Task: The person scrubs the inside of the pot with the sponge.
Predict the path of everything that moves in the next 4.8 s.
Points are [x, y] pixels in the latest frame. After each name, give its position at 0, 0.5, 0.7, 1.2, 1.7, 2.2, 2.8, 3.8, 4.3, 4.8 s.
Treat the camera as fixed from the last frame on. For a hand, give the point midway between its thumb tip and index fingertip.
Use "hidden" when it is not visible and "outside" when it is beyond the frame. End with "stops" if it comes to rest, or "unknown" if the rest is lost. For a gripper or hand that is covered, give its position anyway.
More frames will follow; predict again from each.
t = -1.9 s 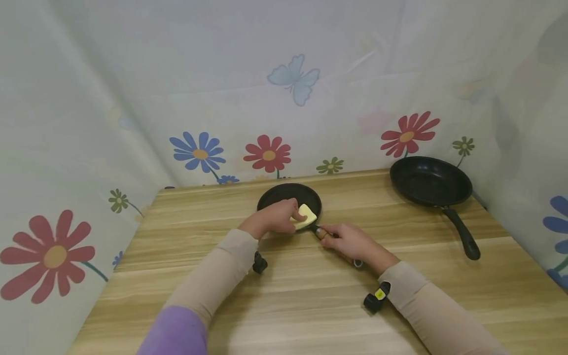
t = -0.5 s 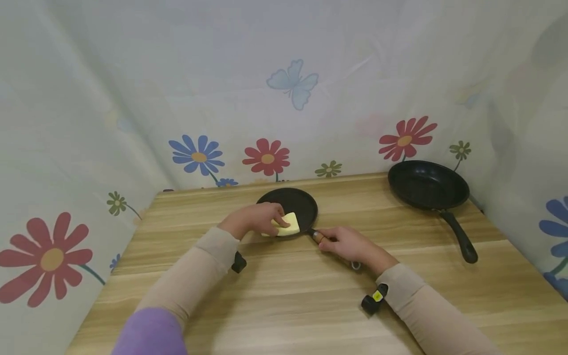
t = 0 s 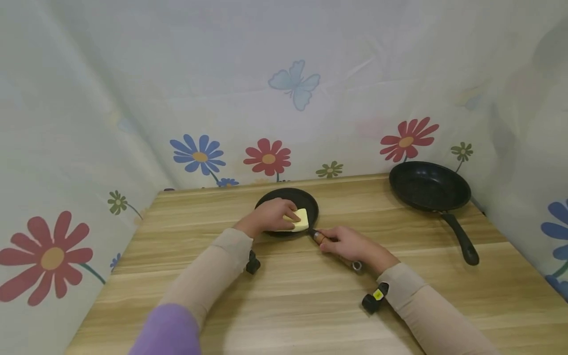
yellow sponge: [299, 220] [307, 213] [308, 212] [309, 207] [302, 201] [298, 197] [291, 198] [286, 217] [299, 221] [305, 215]
left hand: [291, 222] [299, 214] [300, 212] [300, 209] [295, 201] [290, 198] [283, 199] [281, 218] [292, 223] [297, 216]

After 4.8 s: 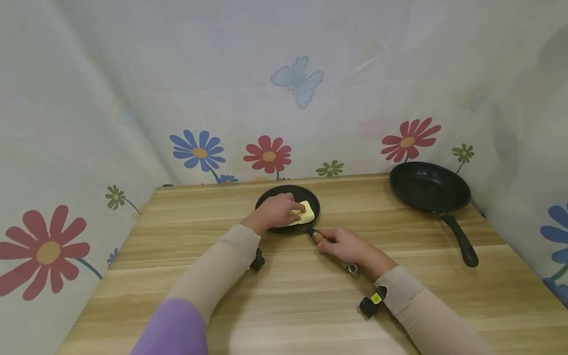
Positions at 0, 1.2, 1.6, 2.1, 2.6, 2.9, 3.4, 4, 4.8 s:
yellow sponge: [304, 214] [295, 196] [294, 194] [297, 198] [292, 206] [275, 204] [255, 209] stops
flat black pan with wooden handle: [288, 209] [292, 211] [293, 211] [293, 212] [305, 204] [322, 199] [345, 198] [351, 198] [353, 200]
left hand: [297, 215] [288, 197] [287, 196] [289, 199] [285, 207] [269, 206] [251, 210] stops
right hand: [309, 235] [309, 237] [309, 236] [310, 236] [320, 232] [333, 233] [352, 229] [355, 226] [377, 210]

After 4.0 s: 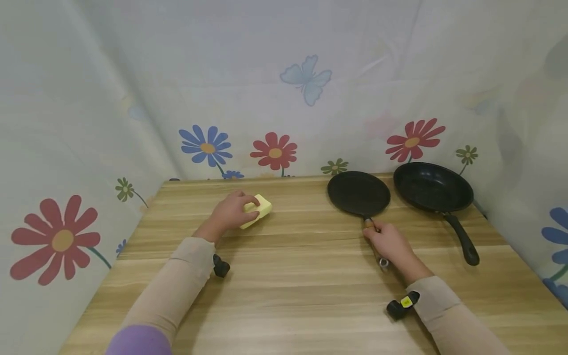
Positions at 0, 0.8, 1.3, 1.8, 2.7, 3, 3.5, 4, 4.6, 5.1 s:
yellow sponge: [260, 208] [262, 206] [258, 205] [259, 206] [261, 209] [259, 208] [257, 209] [258, 206] [259, 200] [263, 196]
deep black frying pan with black handle: [433, 188] [433, 188] [433, 188] [434, 188] [433, 182] [424, 179] [394, 179] [361, 178] [315, 183] [295, 194]
right hand: [359, 224] [381, 209] [458, 206] [437, 224] [436, 218] [426, 211] [404, 212] [373, 212] [333, 217] [310, 228]

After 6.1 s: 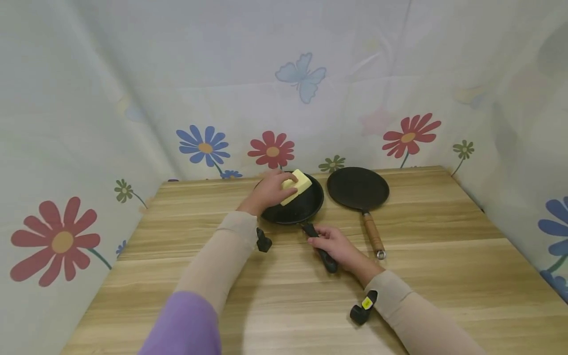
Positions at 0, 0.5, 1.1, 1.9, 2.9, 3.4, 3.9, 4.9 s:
yellow sponge: [298, 184] [310, 192] [311, 192] [313, 205] [301, 213] [293, 215] [283, 216] [272, 209]
left hand: [292, 186] [303, 193] [305, 197] [308, 207] [296, 214] [288, 215] [278, 216] [262, 209]

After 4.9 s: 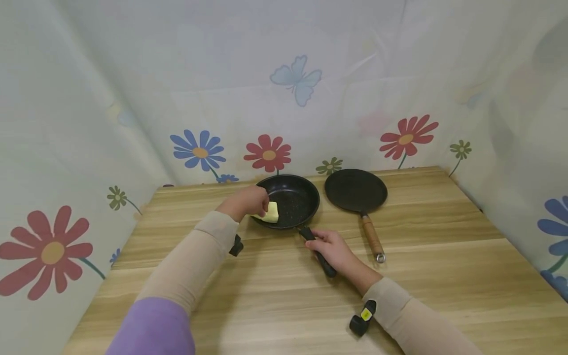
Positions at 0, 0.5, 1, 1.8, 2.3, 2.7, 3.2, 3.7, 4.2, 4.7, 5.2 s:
yellow sponge: [269, 213] [267, 208] [267, 203] [269, 194] [273, 191] [276, 189] [284, 187] [292, 189] stops
left hand: [259, 213] [256, 207] [255, 202] [258, 195] [262, 189] [267, 185] [276, 186] [283, 186] [288, 189] [285, 190] [287, 184]

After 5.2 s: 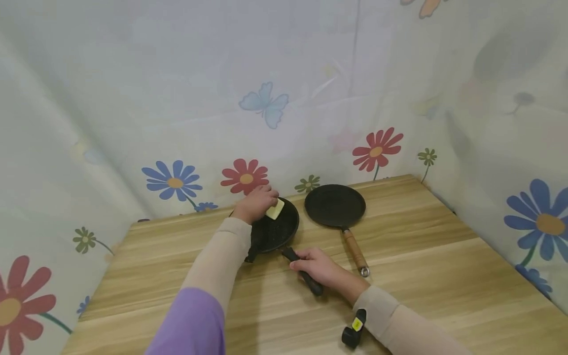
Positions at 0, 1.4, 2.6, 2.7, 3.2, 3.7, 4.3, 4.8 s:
yellow sponge: [275, 209] [281, 228] [272, 219] [272, 220] [280, 233] [275, 229] [268, 218] [277, 229]
left hand: [267, 203] [277, 225] [266, 216] [268, 218] [276, 231] [270, 227] [262, 216] [272, 228]

